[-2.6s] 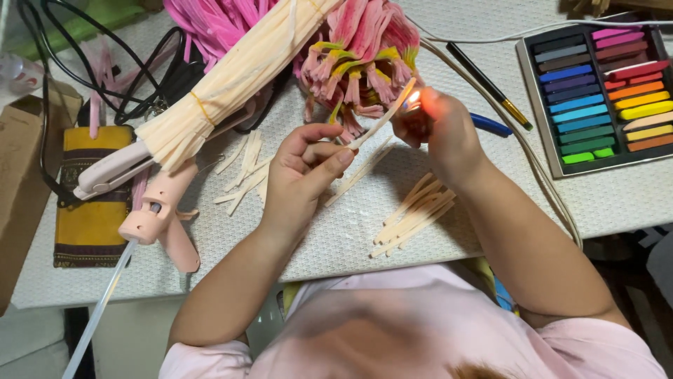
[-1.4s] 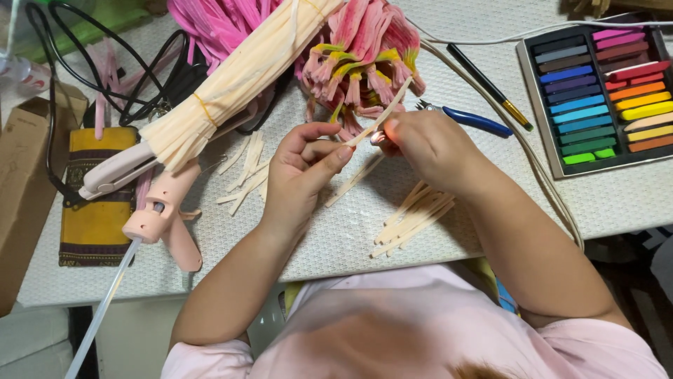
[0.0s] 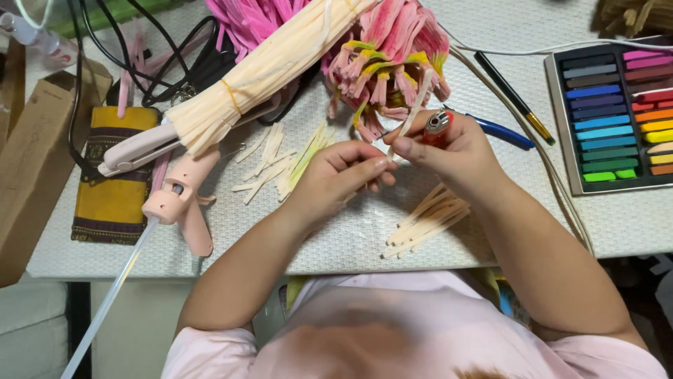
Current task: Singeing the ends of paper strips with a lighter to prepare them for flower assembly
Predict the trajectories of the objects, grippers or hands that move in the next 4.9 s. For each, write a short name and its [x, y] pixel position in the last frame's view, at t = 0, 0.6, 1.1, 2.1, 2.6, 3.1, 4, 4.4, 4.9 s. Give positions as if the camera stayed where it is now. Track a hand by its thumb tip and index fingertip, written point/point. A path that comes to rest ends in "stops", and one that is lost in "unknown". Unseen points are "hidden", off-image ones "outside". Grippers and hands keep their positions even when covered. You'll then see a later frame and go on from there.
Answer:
red-orange lighter: [436, 128] [439, 121] [423, 133] [413, 140] [430, 122] [425, 123] [506, 76] [498, 79] [491, 85]
cream craft strip: [410, 118] [396, 105] [399, 112] [404, 121] [408, 125] [403, 130] [392, 162] stops
left hand: [387, 161]/[393, 161] [379, 149]/[373, 150] [377, 158]/[370, 161] [382, 160]/[378, 165] [389, 170]/[384, 171] [387, 175]/[383, 173] [365, 185]/[360, 189] [402, 216]/[393, 214] [405, 213]/[399, 211]
right hand: [389, 145]/[389, 136] [457, 94]/[418, 130] [421, 117]/[414, 137] [420, 125]/[412, 157] [437, 109]/[419, 145] [440, 108]/[426, 140] [548, 63]/[480, 85] [533, 65]/[469, 86] [522, 68]/[471, 95]

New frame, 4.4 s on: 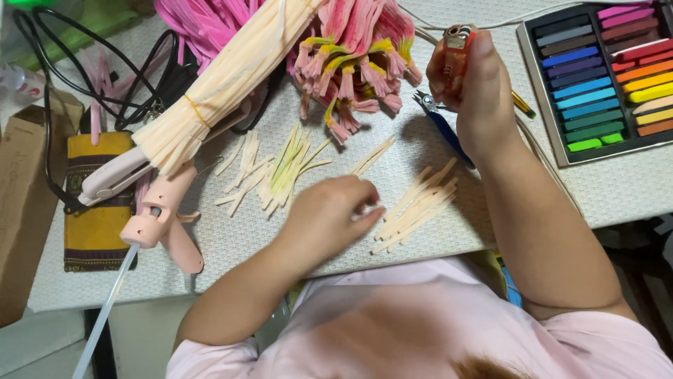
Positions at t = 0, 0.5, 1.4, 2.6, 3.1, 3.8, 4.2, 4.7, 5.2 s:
red-orange lighter: [454, 61] [448, 68] [421, 104] [422, 98] [394, 121] [371, 138] [408, 106] [386, 125] [412, 98]
cream craft strip: hidden [413, 183] [380, 123] [373, 112] [374, 115] [373, 109] stops
left hand: [382, 211]/[374, 210] [384, 208]/[379, 206] [360, 161]/[356, 154] [335, 152]/[330, 149] [338, 151]/[333, 151] [336, 151]/[333, 148] [340, 152]/[334, 150] [344, 155]/[340, 152] [340, 153]/[341, 152]
right hand: [484, 43]/[429, 70] [473, 47]/[433, 80] [379, 116]/[377, 121] [439, 75]/[408, 119] [406, 99]/[386, 134] [380, 122]/[373, 160] [421, 81]/[395, 128] [391, 107]/[382, 142] [431, 72]/[400, 119]

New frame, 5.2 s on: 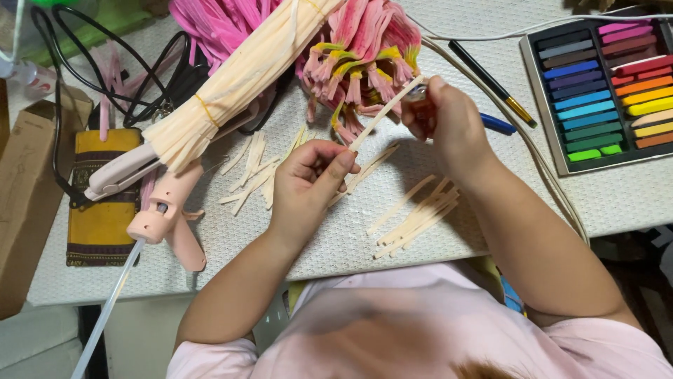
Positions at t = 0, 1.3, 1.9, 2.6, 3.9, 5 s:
red-orange lighter: [420, 104] [380, 143] [411, 111] [462, 67] [459, 99] [383, 146]
cream craft strip: [384, 114] [377, 109] [379, 112] [362, 169] hidden hidden
cream craft strip: [401, 203] [401, 203] [401, 203] [401, 203] [392, 122] [391, 126]
left hand: [348, 155]/[348, 154] [339, 150]/[335, 154] [343, 154]/[341, 156] [358, 192]/[344, 178] [341, 161]/[324, 154] [344, 160]/[320, 155]
right hand: [438, 80]/[407, 125] [388, 127]/[373, 166] [427, 90]/[399, 132] [493, 35]/[439, 79] [475, 78]/[439, 102] [391, 136]/[386, 157]

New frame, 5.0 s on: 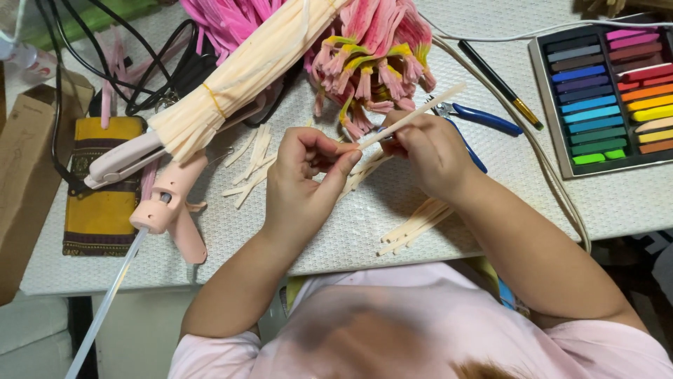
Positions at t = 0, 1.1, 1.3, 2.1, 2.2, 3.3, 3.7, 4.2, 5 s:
red-orange lighter: [391, 142] [446, 101] [457, 93] [427, 112] [421, 117] [428, 108] [451, 89] [476, 67] [505, 55]
cream craft strip: [405, 120] [409, 110] [411, 107] [403, 104] [399, 100] [410, 101] [417, 102] [419, 119] [408, 167]
left hand: [354, 153]/[330, 148] [352, 152]/[328, 147] [353, 154]/[329, 149] [344, 148]/[315, 146] [343, 150]/[313, 151] [355, 155]/[331, 172] [357, 163]/[329, 170] [357, 161]/[325, 151] [389, 240]/[381, 234]
right hand: [400, 131]/[393, 153] [458, 83]/[436, 121] [477, 74]/[442, 109] [431, 95]/[415, 131] [431, 98]/[411, 136] [443, 86]/[415, 129] [470, 66]/[440, 98] [519, 37]/[453, 82] [547, 24]/[485, 53]

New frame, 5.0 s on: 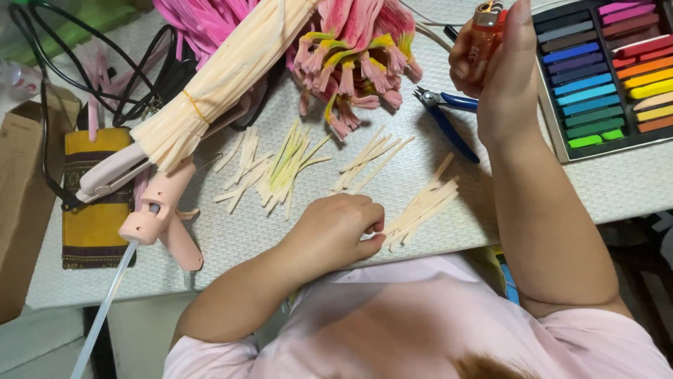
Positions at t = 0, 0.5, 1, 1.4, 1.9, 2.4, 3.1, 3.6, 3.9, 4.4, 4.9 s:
red-orange lighter: [484, 42] [476, 48] [446, 84] [456, 75] [452, 80] [449, 80] [395, 125] [370, 147] [383, 130] [420, 96] [434, 82]
cream craft strip: [412, 210] [415, 192] [362, 89] [373, 104] [383, 106] [387, 106] [388, 106] [388, 103] [383, 101] stops
left hand: [381, 238]/[374, 232] [374, 205]/[370, 204] [317, 152]/[317, 154] [329, 160]/[325, 165] [334, 163]/[332, 167] [337, 165]/[334, 167] [335, 162]/[334, 163] stops
right hand: [523, 7]/[464, 41] [514, 14]/[456, 49] [454, 63]/[429, 103] [480, 47]/[440, 98] [469, 53]/[434, 99] [464, 55]/[435, 89] [405, 107]/[386, 140] [382, 126]/[374, 161] [400, 112]/[387, 148] [439, 74]/[405, 115] [455, 56]/[421, 92]

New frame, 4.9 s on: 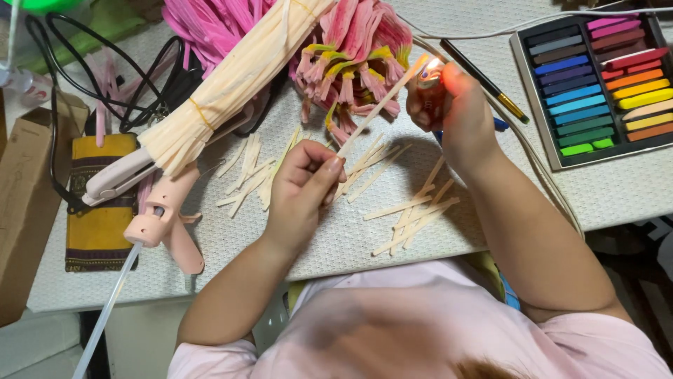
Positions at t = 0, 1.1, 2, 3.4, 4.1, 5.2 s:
red-orange lighter: [430, 91] [411, 105] [501, 45] [441, 82] [420, 103] [377, 145]
cream craft strip: [382, 106] [380, 105] [372, 154] hidden hidden hidden
cream craft strip: [396, 207] [396, 207] [396, 207] [367, 120] [380, 127] [378, 124]
left hand: [336, 162]/[336, 165] [334, 157]/[337, 160] [351, 174]/[341, 180] [341, 164]/[331, 155] [345, 168]/[320, 163] [345, 167]/[315, 164]
right hand: [449, 66]/[417, 100] [427, 83]/[399, 122] [554, 8]/[477, 53] [455, 61]/[429, 95] [430, 84]/[407, 118] [386, 128]/[377, 159]

